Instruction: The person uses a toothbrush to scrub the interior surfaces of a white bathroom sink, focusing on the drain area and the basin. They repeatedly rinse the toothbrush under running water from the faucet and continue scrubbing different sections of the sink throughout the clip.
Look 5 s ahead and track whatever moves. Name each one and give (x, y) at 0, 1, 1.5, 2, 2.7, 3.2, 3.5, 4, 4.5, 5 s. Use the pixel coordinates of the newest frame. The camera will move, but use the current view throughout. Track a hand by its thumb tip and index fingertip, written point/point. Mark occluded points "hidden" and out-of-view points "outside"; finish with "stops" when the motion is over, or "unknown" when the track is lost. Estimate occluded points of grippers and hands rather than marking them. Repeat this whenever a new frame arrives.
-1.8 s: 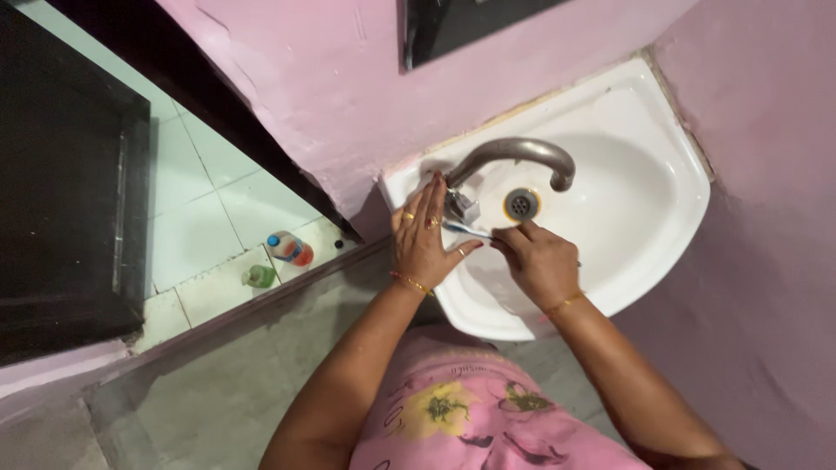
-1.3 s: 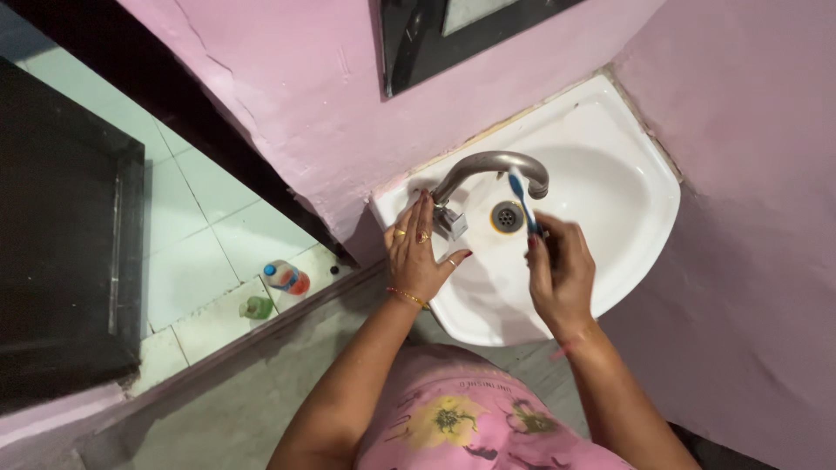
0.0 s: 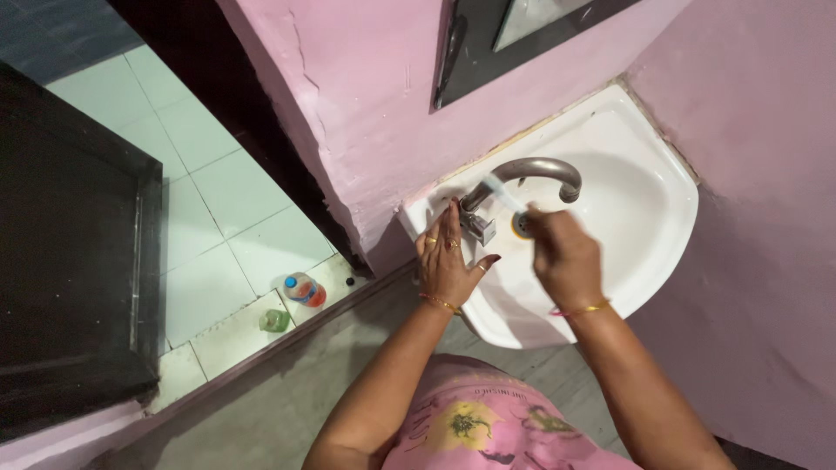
blue and white toothbrush: (524, 213) (571, 233) (563, 246) (578, 249) (580, 248) (578, 218) (552, 219) (526, 219) (523, 220) (513, 235)
right hand: (526, 227)/(522, 214) (575, 235)/(569, 229) (570, 243)/(566, 242) (579, 261)/(579, 252) (577, 252)/(587, 252) (571, 223)/(583, 217) (559, 231)/(563, 221) (525, 235)/(520, 215) (527, 233)/(522, 215) (526, 248)/(517, 233)

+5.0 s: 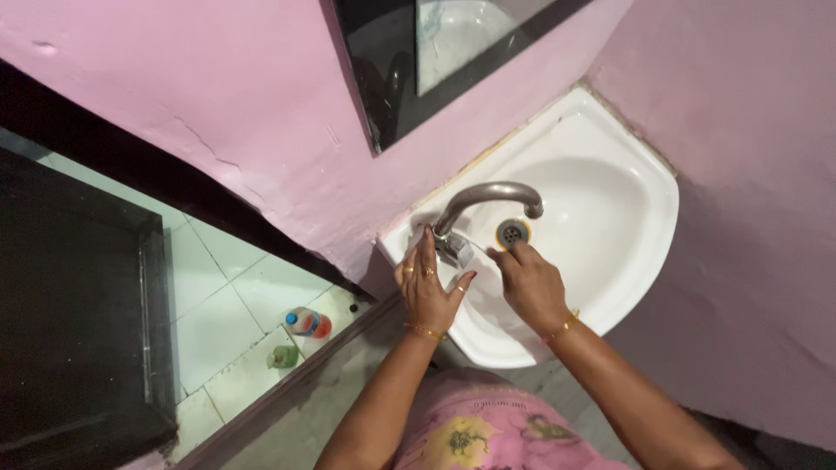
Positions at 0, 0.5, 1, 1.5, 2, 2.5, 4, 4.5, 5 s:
blue and white toothbrush: (487, 252) (565, 241) (548, 217) (516, 238) (553, 234) (562, 253) (535, 251) (534, 244) (538, 250)
right hand: (502, 264)/(491, 250) (553, 251)/(562, 216) (548, 242)/(551, 201) (531, 252)/(529, 214) (555, 252)/(556, 218) (562, 266)/(567, 230) (526, 265)/(546, 227) (527, 262)/(543, 224) (530, 268)/(549, 228)

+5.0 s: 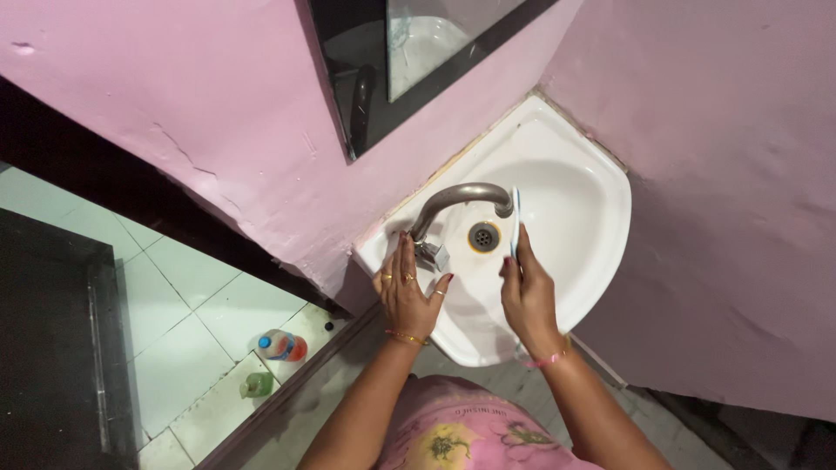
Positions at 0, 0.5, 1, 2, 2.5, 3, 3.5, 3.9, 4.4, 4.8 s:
blue and white toothbrush: (515, 244) (525, 258) (483, 226) (490, 244) (474, 226) (459, 216) (451, 210) (458, 224) (467, 245) (460, 232)
right hand: (509, 262)/(523, 222) (525, 278)/(527, 242) (487, 246)/(490, 228) (501, 263)/(492, 246) (480, 228)/(481, 222) (463, 209)/(465, 204) (460, 202)/(456, 194) (485, 200)/(469, 194) (482, 257)/(460, 237) (471, 238)/(452, 224)

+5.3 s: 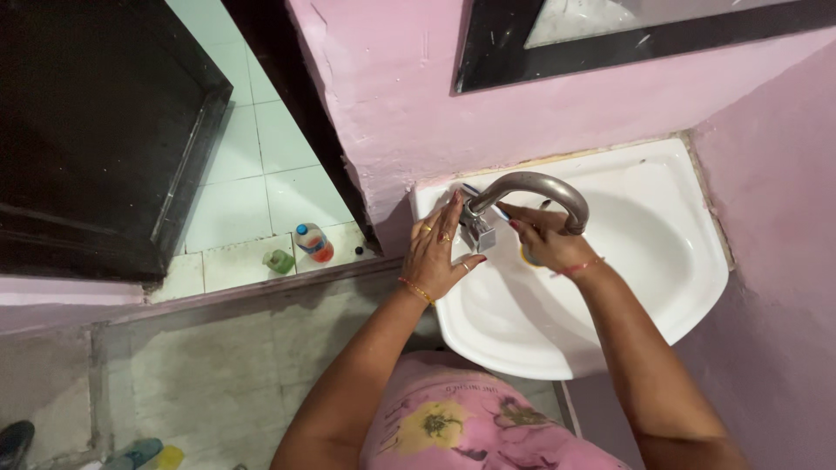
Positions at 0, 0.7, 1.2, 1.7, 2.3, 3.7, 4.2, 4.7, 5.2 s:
blue and white toothbrush: (506, 217) (518, 234) (534, 232) (600, 220) (574, 198) (598, 189) (576, 201) (584, 198) (573, 197)
right hand: (519, 225)/(509, 207) (533, 251)/(528, 234) (554, 245)/(552, 229) (597, 233)/(596, 223) (591, 202)/(594, 202) (602, 190)/(612, 188) (587, 197)/(589, 196) (590, 194)/(596, 193) (583, 189)/(584, 189)

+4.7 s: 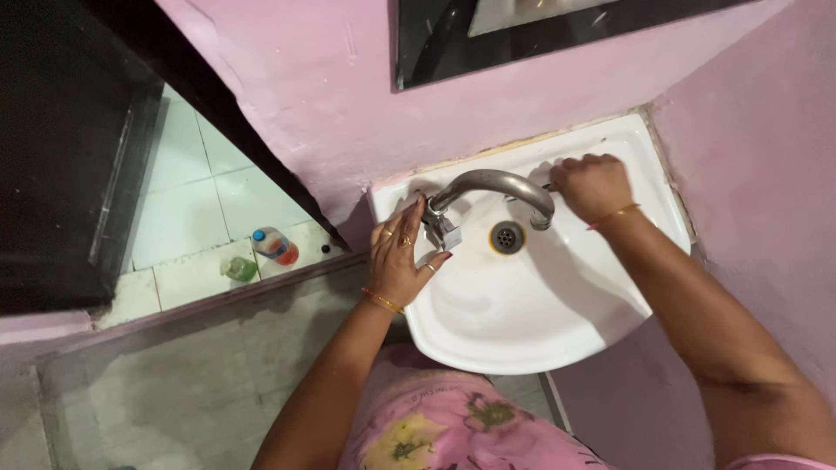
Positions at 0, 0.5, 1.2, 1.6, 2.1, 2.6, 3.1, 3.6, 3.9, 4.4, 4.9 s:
blue and white toothbrush: (549, 188) (537, 188) (591, 189) (578, 179) (540, 190) (503, 219) (532, 190) (585, 183) (523, 207) (537, 226) (504, 263)
right hand: (553, 184)/(560, 182) (547, 179)/(548, 179) (588, 186)/(600, 181) (580, 175)/(591, 169) (549, 186)/(541, 181) (518, 209)/(519, 207) (539, 189)/(543, 184) (576, 183)/(591, 180) (528, 198)/(534, 199) (536, 231)/(539, 233) (514, 259)/(518, 254)

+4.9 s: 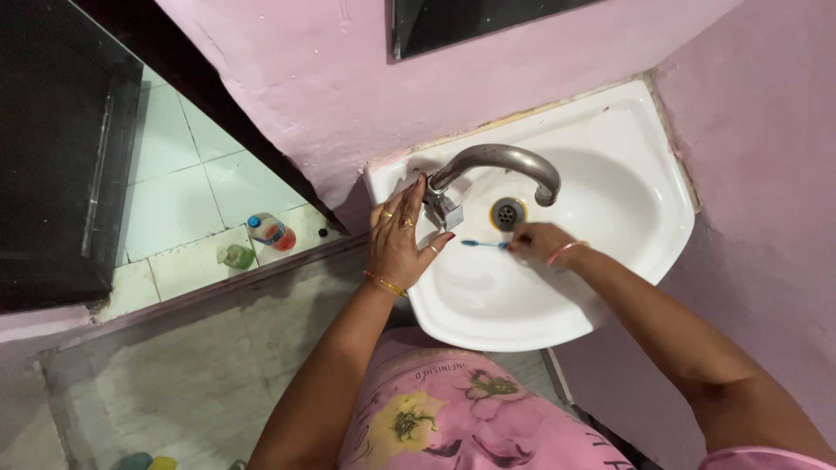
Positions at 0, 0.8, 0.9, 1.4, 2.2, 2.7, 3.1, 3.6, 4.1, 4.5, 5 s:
blue and white toothbrush: (504, 245) (531, 210) (575, 201) (572, 217) (550, 256) (519, 231) (516, 224) (534, 216) (531, 213) (521, 227) (522, 238)
right hand: (514, 241)/(518, 236) (540, 209)/(548, 208) (577, 203)/(589, 202) (577, 213)/(586, 216) (552, 257)/(569, 255) (522, 236)/(529, 233) (520, 231)/(520, 229) (540, 216)/(540, 222) (532, 217)/(534, 219) (517, 233)/(520, 234) (524, 242)/(538, 241)

